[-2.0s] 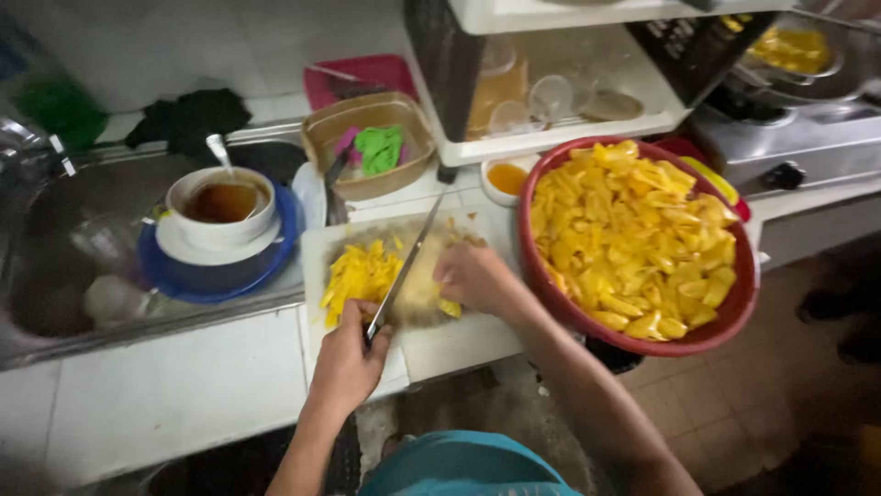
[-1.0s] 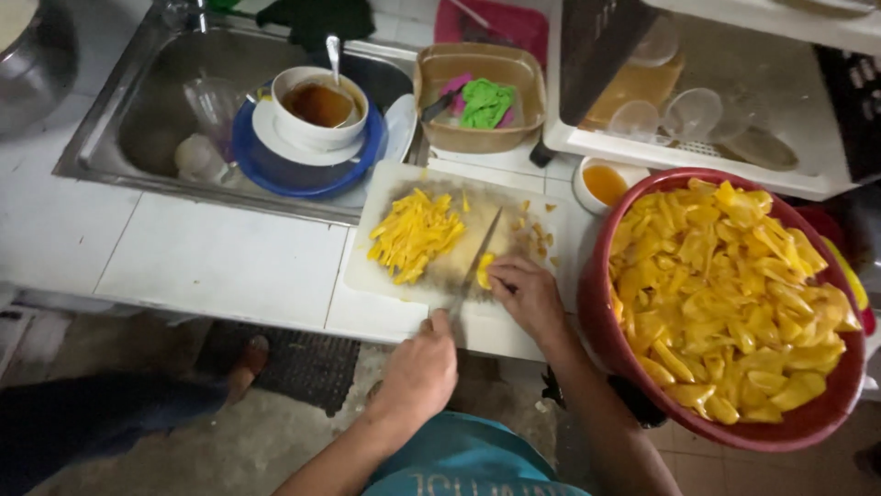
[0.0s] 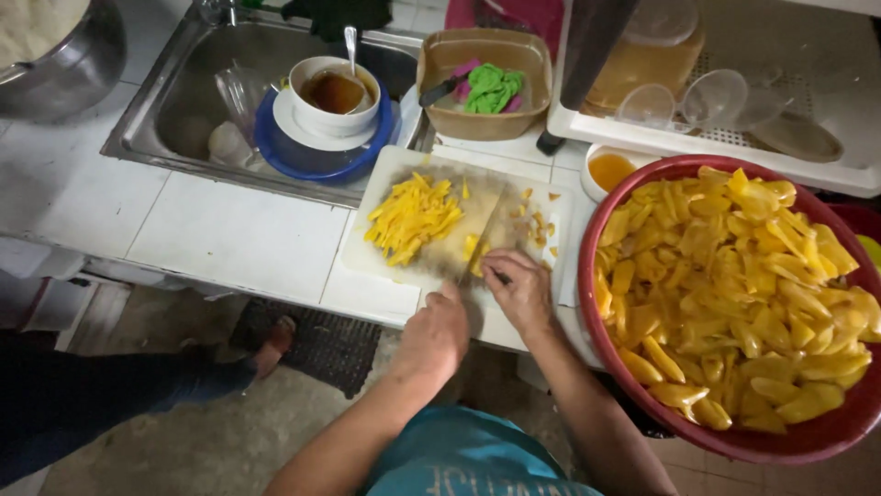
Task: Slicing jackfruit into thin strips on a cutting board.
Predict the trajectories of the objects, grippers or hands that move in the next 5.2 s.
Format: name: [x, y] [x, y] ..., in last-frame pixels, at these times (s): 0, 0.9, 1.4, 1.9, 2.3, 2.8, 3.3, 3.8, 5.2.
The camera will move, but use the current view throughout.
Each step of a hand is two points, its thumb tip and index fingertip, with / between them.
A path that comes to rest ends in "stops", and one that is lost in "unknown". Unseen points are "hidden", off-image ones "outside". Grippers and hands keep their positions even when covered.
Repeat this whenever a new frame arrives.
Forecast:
kitchen knife with black handle: [480, 238] [494, 220] [494, 236] [431, 167] [421, 191] [409, 222] [416, 232] [439, 245] [405, 240]
left hand: [447, 312]/[444, 300] [465, 280]/[459, 274] [457, 300]/[453, 285] [400, 227]/[394, 212] [374, 238]/[363, 229] [340, 262]/[347, 225] [362, 271]/[357, 236] [380, 285]/[379, 250] [361, 291]/[361, 256]
right hand: [486, 269]/[485, 258] [487, 270]/[484, 255] [486, 275]/[485, 261] [471, 263]/[473, 249] [448, 231]/[444, 223] [408, 238]/[393, 207] [688, 257]/[693, 246] [628, 220]/[633, 217] [448, 246]/[457, 234]

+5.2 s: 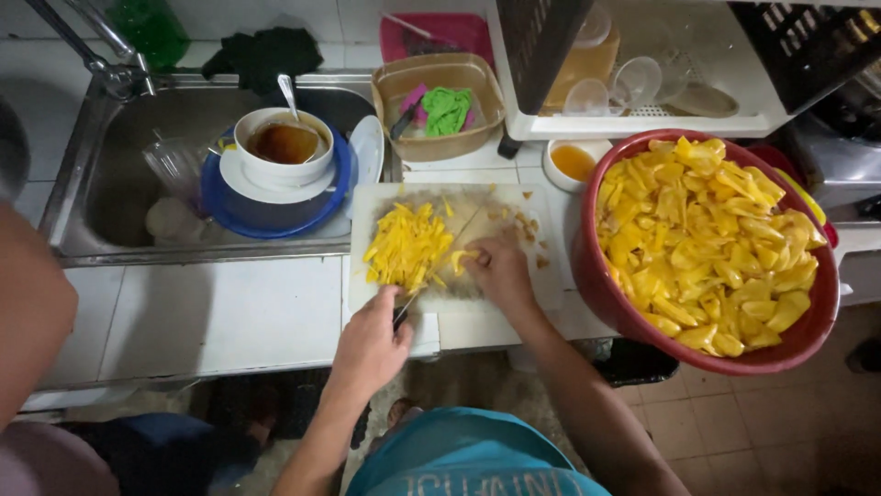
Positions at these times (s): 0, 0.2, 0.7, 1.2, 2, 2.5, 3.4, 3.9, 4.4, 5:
kitchen knife with black handle: [435, 265] [437, 268] [431, 266] [439, 268] [472, 262] [472, 224] [442, 243] [441, 258] [440, 260] [466, 266]
yellow jackfruit piece: [461, 259] [461, 258] [483, 271] [476, 274] [469, 275] [483, 272] [471, 276] [471, 273] stops
left hand: [405, 324]/[394, 290] [407, 329]/[398, 297] [403, 329]/[391, 294] [412, 329]/[399, 293] [430, 333]/[425, 318] [452, 281]/[439, 283] [422, 302]/[407, 307] [419, 319]/[407, 318] [421, 325]/[410, 323] [443, 341]/[436, 328]
right hand: [464, 262]/[469, 249] [468, 255]/[473, 249] [504, 271]/[509, 261] [488, 276]/[471, 265] [472, 287]/[477, 283] [469, 276]/[476, 259] [477, 279]/[465, 261] [469, 289]/[489, 272] [478, 265]/[495, 267] [482, 278]/[479, 270]

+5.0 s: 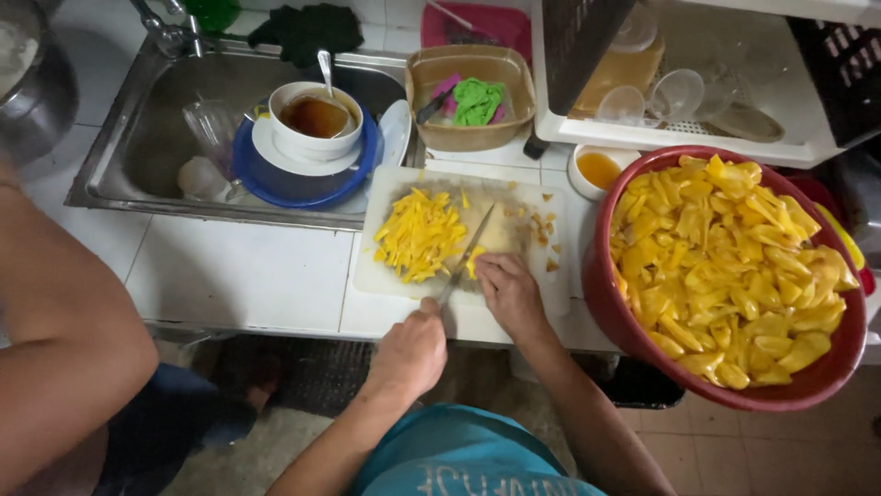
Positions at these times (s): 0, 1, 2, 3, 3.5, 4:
kitchen knife with black handle: [464, 259] [491, 221] [482, 250] [487, 238] [436, 193] [393, 197]
left hand: [431, 331]/[427, 317] [469, 270]/[458, 269] [446, 324]/[442, 310] [452, 302]/[447, 287] [413, 253]/[399, 255] [370, 260]/[359, 262]
right hand: [480, 274]/[477, 265] [486, 274]/[483, 262] [484, 273]/[486, 267] [486, 273]/[487, 270] [465, 262]/[467, 255] [416, 296]/[419, 260]

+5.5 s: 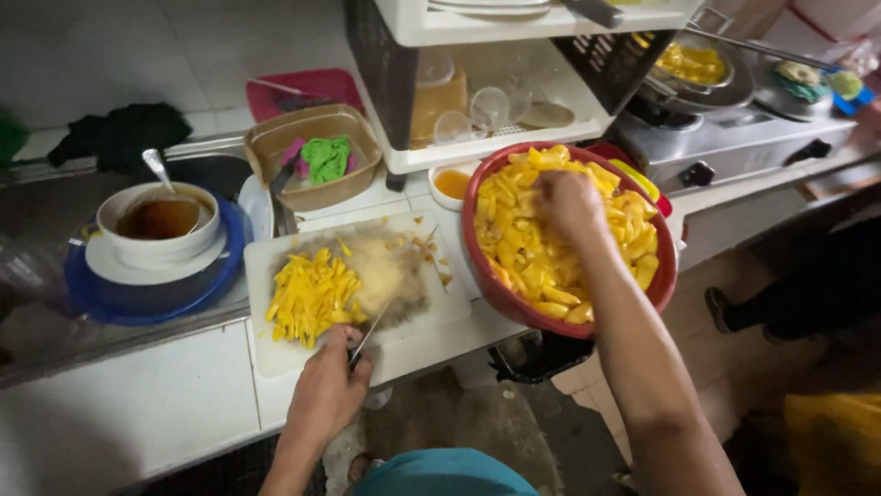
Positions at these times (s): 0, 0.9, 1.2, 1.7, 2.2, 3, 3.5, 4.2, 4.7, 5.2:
kitchen knife with black handle: [376, 322] [331, 309] [340, 310] [361, 308] [377, 281] [389, 267] [389, 286] [335, 247] [325, 272] [300, 310]
yellow jackfruit piece: hidden [392, 301] [389, 302] [377, 310] [379, 312] [388, 305] [389, 312] hidden hidden hidden
left hand: [366, 360]/[352, 337] [317, 377]/[302, 375] [324, 377]/[311, 368] [351, 393]/[343, 379] [369, 352]/[363, 342] [374, 325]/[369, 319] [372, 365]/[358, 345] [327, 311]/[313, 314] [298, 352]/[276, 319] [291, 356]/[272, 335]
right hand: [541, 199]/[541, 186] [401, 285]/[398, 283] [392, 298]/[392, 289] [381, 302]/[387, 300] [384, 303]/[387, 298] [393, 301]/[395, 295] [394, 303]/[401, 290] [370, 298]/[379, 288] [356, 301]/[325, 295] [398, 246]/[383, 229]

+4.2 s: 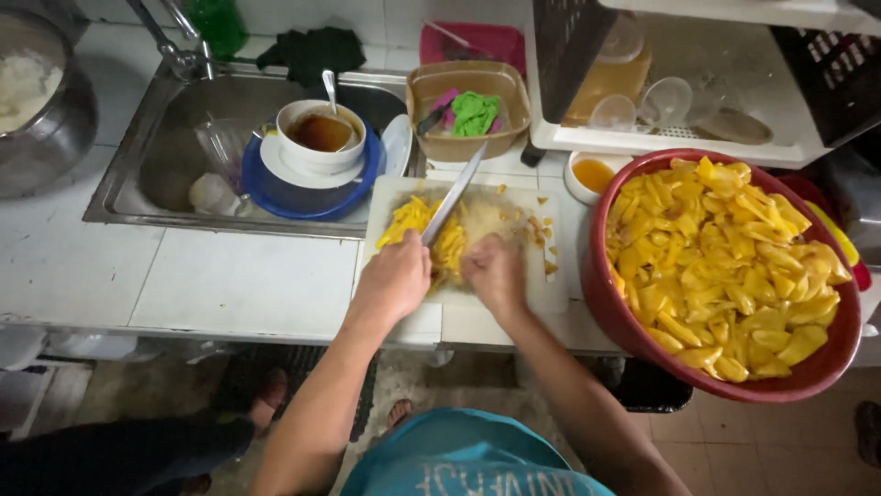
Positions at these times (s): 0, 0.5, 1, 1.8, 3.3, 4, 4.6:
kitchen knife with black handle: [450, 200] [434, 220] [401, 247] [476, 247] [474, 262] [483, 253] [489, 236]
left hand: [423, 257]/[410, 255] [387, 284]/[378, 247] [381, 284]/[371, 260] [433, 302]/[428, 278] [442, 341]/[438, 327] [452, 318]/[442, 294] [455, 298]/[449, 281]
right hand: [463, 260]/[474, 254] [452, 258]/[427, 242] [512, 217]/[504, 195] [635, 214]/[636, 200] [482, 282]/[484, 271] [484, 280]/[489, 271] [490, 277]/[492, 269]

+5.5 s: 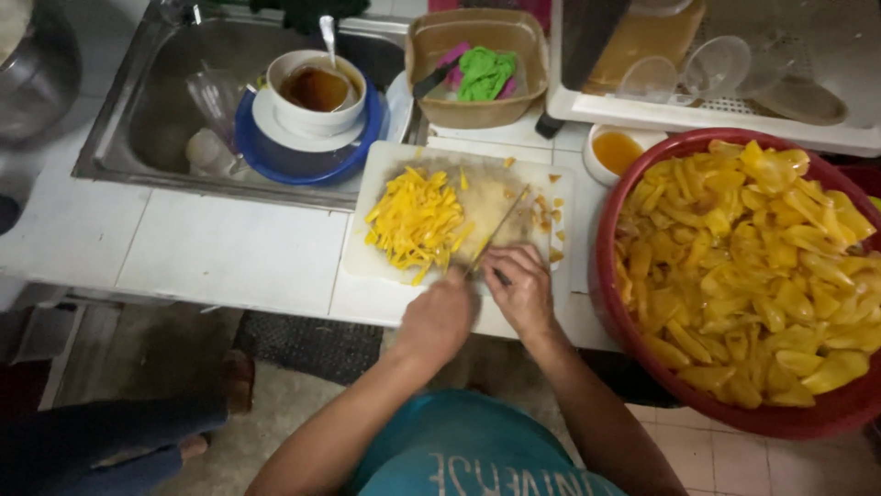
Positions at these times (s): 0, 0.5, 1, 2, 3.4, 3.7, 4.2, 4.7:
kitchen knife with black handle: [494, 233] [425, 184] [423, 208] [473, 253] [442, 251] [447, 251] [452, 234] [470, 230]
yellow jackfruit piece: hidden hidden hidden hidden [481, 264] [474, 266] [467, 264] [463, 260]
left hand: [454, 300]/[450, 281] [393, 254]/[383, 244] [368, 266]/[364, 233] [425, 298]/[416, 264] [397, 309]/[392, 282] [406, 313]/[399, 287] [418, 306]/[409, 300] [425, 310]/[420, 285]
right hand: [487, 266]/[489, 259] [471, 257]/[471, 249] [438, 242]/[417, 221] [690, 182]/[703, 159] [489, 268]/[496, 257] [485, 271]/[478, 257] [480, 272]/[473, 262] [474, 276]/[467, 261]

